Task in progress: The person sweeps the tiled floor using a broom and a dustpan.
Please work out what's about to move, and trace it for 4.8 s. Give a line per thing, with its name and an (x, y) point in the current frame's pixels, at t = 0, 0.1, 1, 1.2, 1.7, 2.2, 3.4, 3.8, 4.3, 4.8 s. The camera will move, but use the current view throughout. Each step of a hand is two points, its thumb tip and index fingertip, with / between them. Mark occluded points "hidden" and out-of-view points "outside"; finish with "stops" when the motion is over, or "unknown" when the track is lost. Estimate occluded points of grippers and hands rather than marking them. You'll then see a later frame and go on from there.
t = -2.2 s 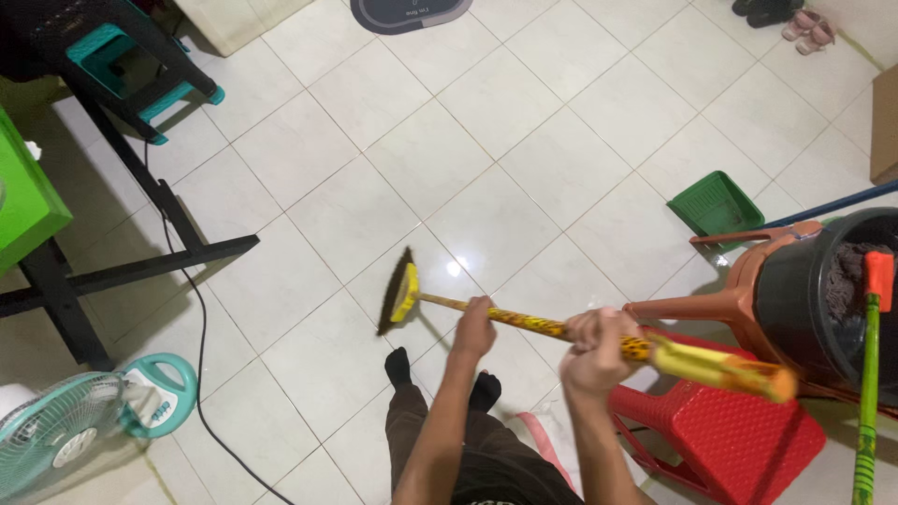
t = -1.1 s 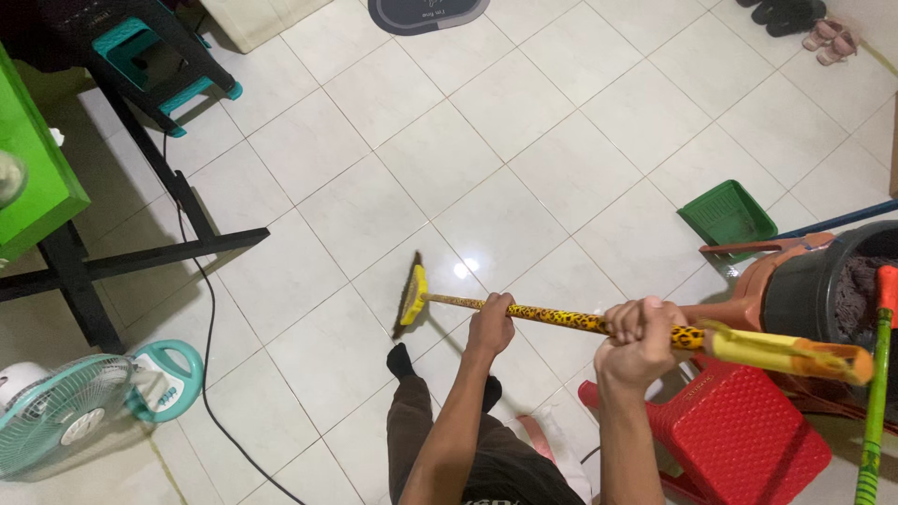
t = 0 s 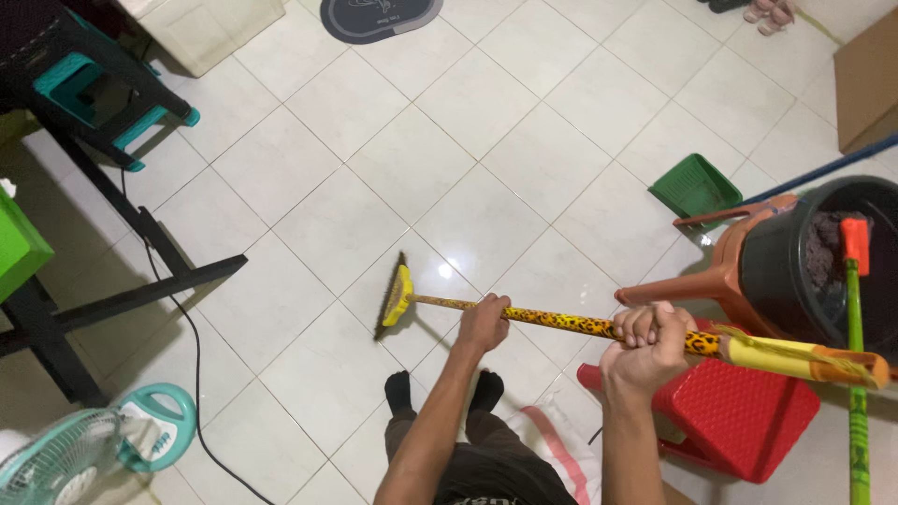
yellow broom with leopard-print handle: (536, 317) (520, 315) (498, 384) (489, 389) (431, 364) (473, 388) (435, 340) (453, 331) (494, 318) (501, 330)
left hand: (502, 319)/(506, 311) (485, 315)/(490, 307) (473, 366)/(483, 358) (467, 372)/(471, 364) (416, 339)/(424, 334) (455, 362)/(462, 357) (412, 326)/(420, 320) (430, 321)/(438, 313) (458, 320)/(465, 312) (466, 334)/(469, 323)
right hand: (666, 307)/(659, 340) (638, 308)/(632, 343) (607, 451)/(582, 477) (613, 474)/(585, 495) (485, 415)/(464, 439) (571, 470)/(543, 499) (511, 364)/(499, 393) (516, 339)/(503, 369) (593, 299)/(590, 330) (580, 305)/(581, 337)

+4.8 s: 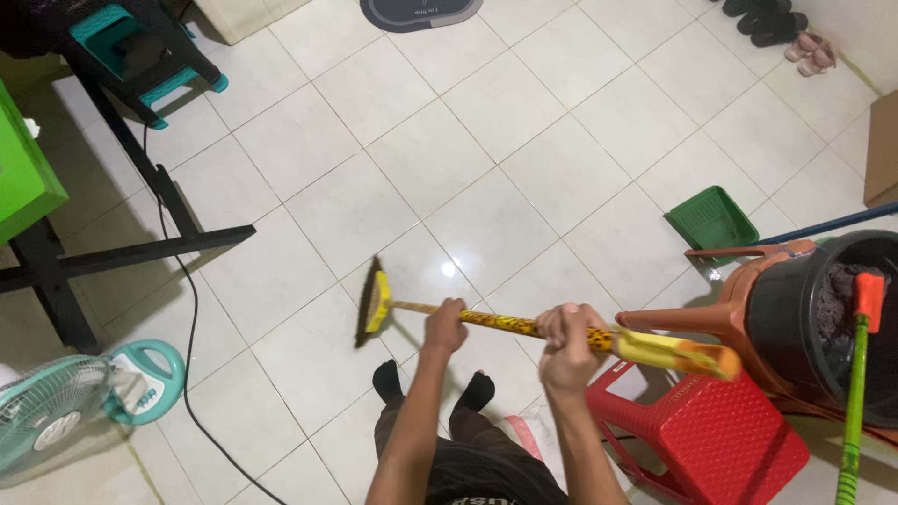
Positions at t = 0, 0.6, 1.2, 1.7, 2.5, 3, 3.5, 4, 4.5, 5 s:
yellow broom with leopard-print handle: (491, 321) (492, 322) (531, 326) (471, 334) (507, 349) (430, 361) (492, 355) (443, 359) (534, 326) (508, 331)
left hand: (458, 323)/(462, 312) (453, 325)/(458, 320) (496, 327)/(502, 320) (434, 332)/(443, 319) (472, 341)/(478, 333) (408, 352)/(412, 342) (466, 344)/(472, 336) (411, 356)/(418, 346) (503, 329)/(506, 317) (472, 347)/(474, 335)
right hand: (572, 304)/(568, 336) (589, 293)/(587, 325) (641, 308)/(641, 346) (555, 323)/(552, 354) (630, 362)/(623, 399) (490, 366)/(481, 401) (604, 369)/(594, 407) (510, 337)/(511, 370) (636, 298)/(636, 338) (584, 284)/(595, 315)

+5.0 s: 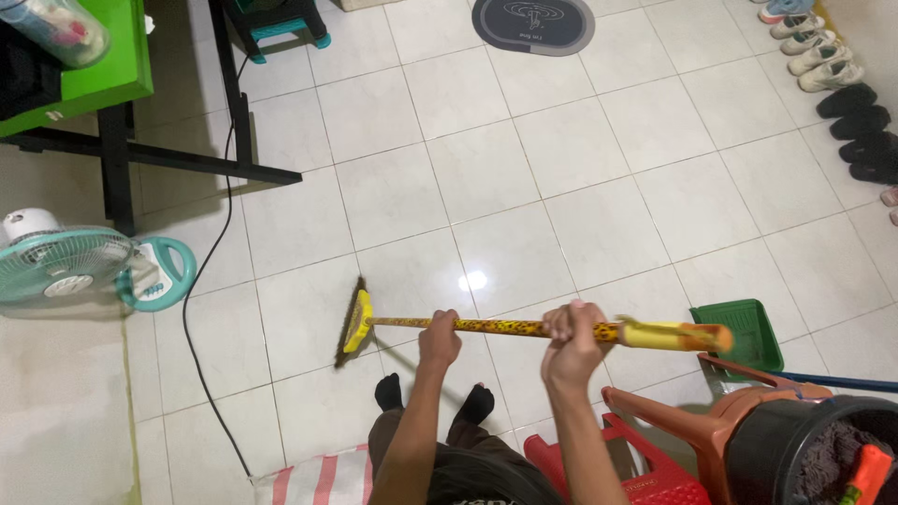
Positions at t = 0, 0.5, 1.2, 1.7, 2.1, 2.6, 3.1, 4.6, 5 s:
yellow broom with leopard-print handle: (488, 325) (536, 321) (491, 328) (574, 334) (520, 336) (546, 338) (547, 332) (456, 318) (489, 347)
left hand: (451, 332)/(457, 321) (501, 323)/(504, 314) (453, 326)/(460, 315) (529, 328)/(534, 322) (475, 337)/(480, 328) (504, 336)/(510, 325) (504, 322)/(510, 314) (433, 299)/(447, 293) (469, 340)/(477, 325)
right hand: (575, 301)/(573, 334) (638, 305)/(638, 342) (574, 322)/(567, 353) (717, 335)/(710, 375) (632, 318)/(633, 350) (646, 339)/(653, 374) (680, 348)/(671, 388) (531, 358)/(503, 378) (563, 401)/(531, 425)

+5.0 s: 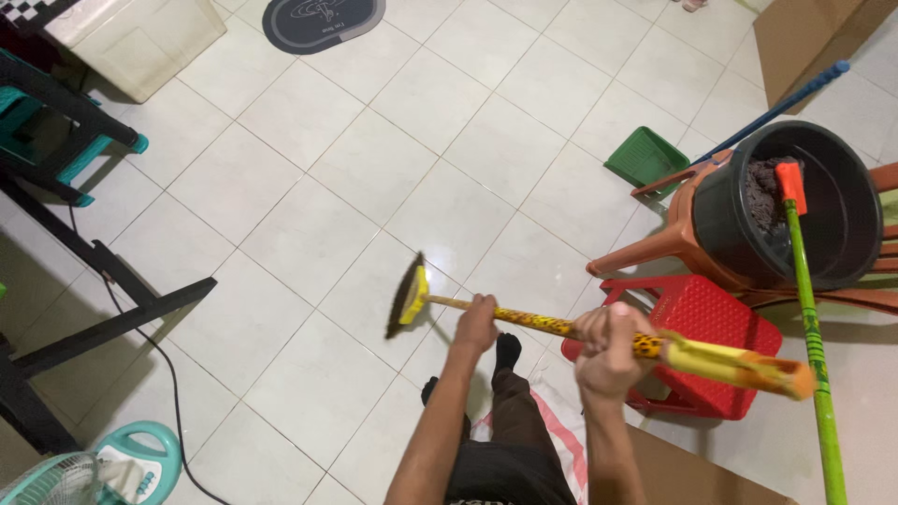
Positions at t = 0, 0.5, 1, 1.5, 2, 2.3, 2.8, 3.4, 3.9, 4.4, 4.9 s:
yellow broom with leopard-print handle: (522, 318) (538, 302) (579, 276) (706, 241) (834, 158) (868, 75) outside outside outside outside outside
green dustpan with blue handle: (647, 161) (647, 161) (647, 161) (647, 161) (647, 161) (647, 161) (647, 161) (647, 161) (647, 161) (647, 161) (855, 78)
left hand: (494, 328)/(492, 312) (493, 299)/(497, 285) (463, 266)/(465, 257) (482, 197)/(487, 190) (634, 115)/(647, 119) (676, 65)/(688, 71) (746, 3)/(746, 9) outside outside outside (892, 82)/outside
right hand: (620, 311)/(610, 346) (648, 281)/(639, 310) (654, 238)/(649, 265) (783, 193)/(775, 219) outside outside outside outside outside outside outside

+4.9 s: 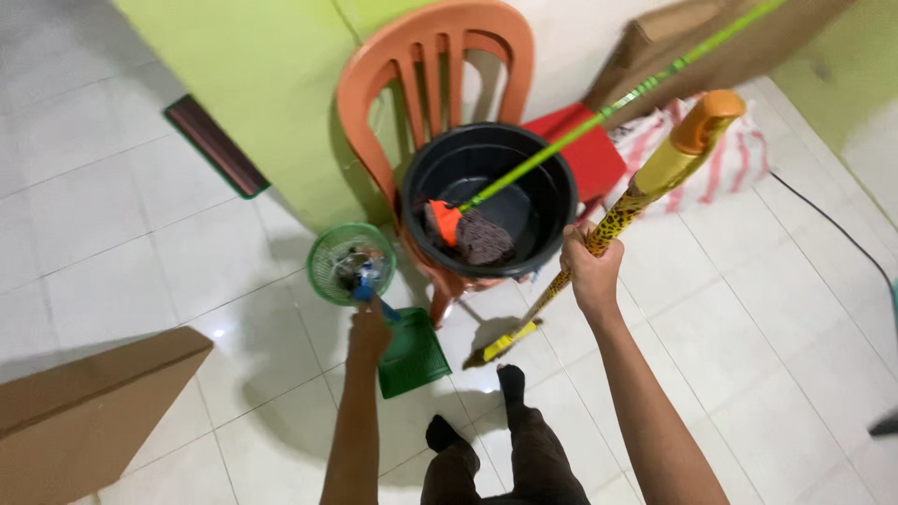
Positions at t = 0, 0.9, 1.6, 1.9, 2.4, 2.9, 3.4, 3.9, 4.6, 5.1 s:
yellow broom with leopard-print handle: (575, 264) (604, 278) (677, 305) (805, 382) outside outside outside outside outside outside
green dustpan with blue handle: (411, 352) (407, 338) (438, 346) (493, 379) (656, 398) (812, 379) (835, 356) (857, 336) (888, 319) (892, 315)
left hand: (380, 324)/(372, 294) (369, 282)/(366, 249) (429, 339)/(429, 323) (482, 349)/(482, 326) (647, 361)/(645, 347) (792, 349)/(786, 340) (807, 344)/(813, 330) (833, 337)/(838, 320) (867, 323)/(863, 309) (867, 326)/(864, 314)
right hand: (568, 228)/(581, 252) (593, 257)/(609, 275) (700, 264)/(699, 293) (865, 351)/(853, 384) outside outside outside outside outside outside

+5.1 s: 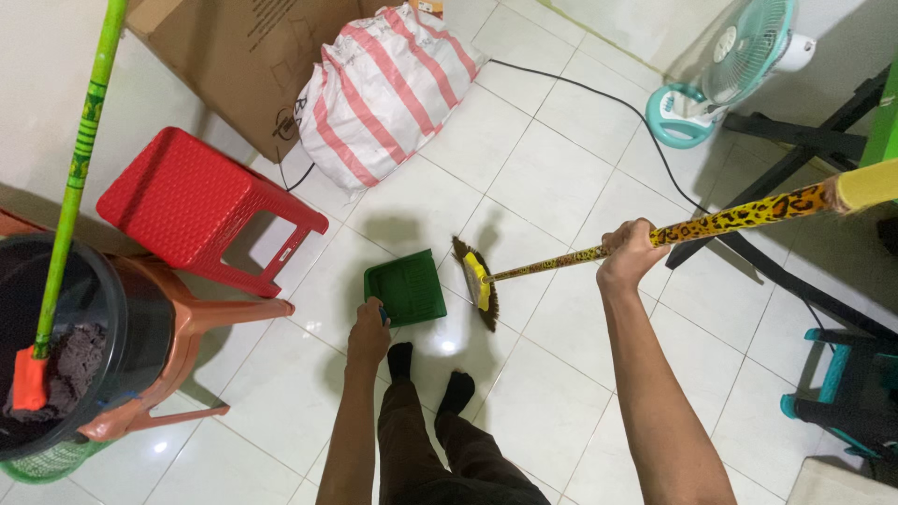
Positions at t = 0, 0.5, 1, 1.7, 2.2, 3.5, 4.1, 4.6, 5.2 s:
yellow broom with leopard-print handle: (596, 252) (558, 237) (547, 227) (510, 230) (485, 246) outside outside outside outside
green dustpan with blue handle: (406, 289) (399, 287) (393, 291) (348, 324) (342, 328) outside outside outside outside
left hand: (386, 320)/(379, 310) (387, 320)/(378, 308) (370, 317)/(359, 306) (338, 342)/(323, 335) (344, 352)/(330, 343) outside outside outside outside
right hand: (636, 222)/(636, 240) (592, 201)/(589, 224) (588, 180)/(588, 210) (528, 194)/(539, 194) (504, 211)/(513, 229) (130, 457)/(145, 485) outside outside outside

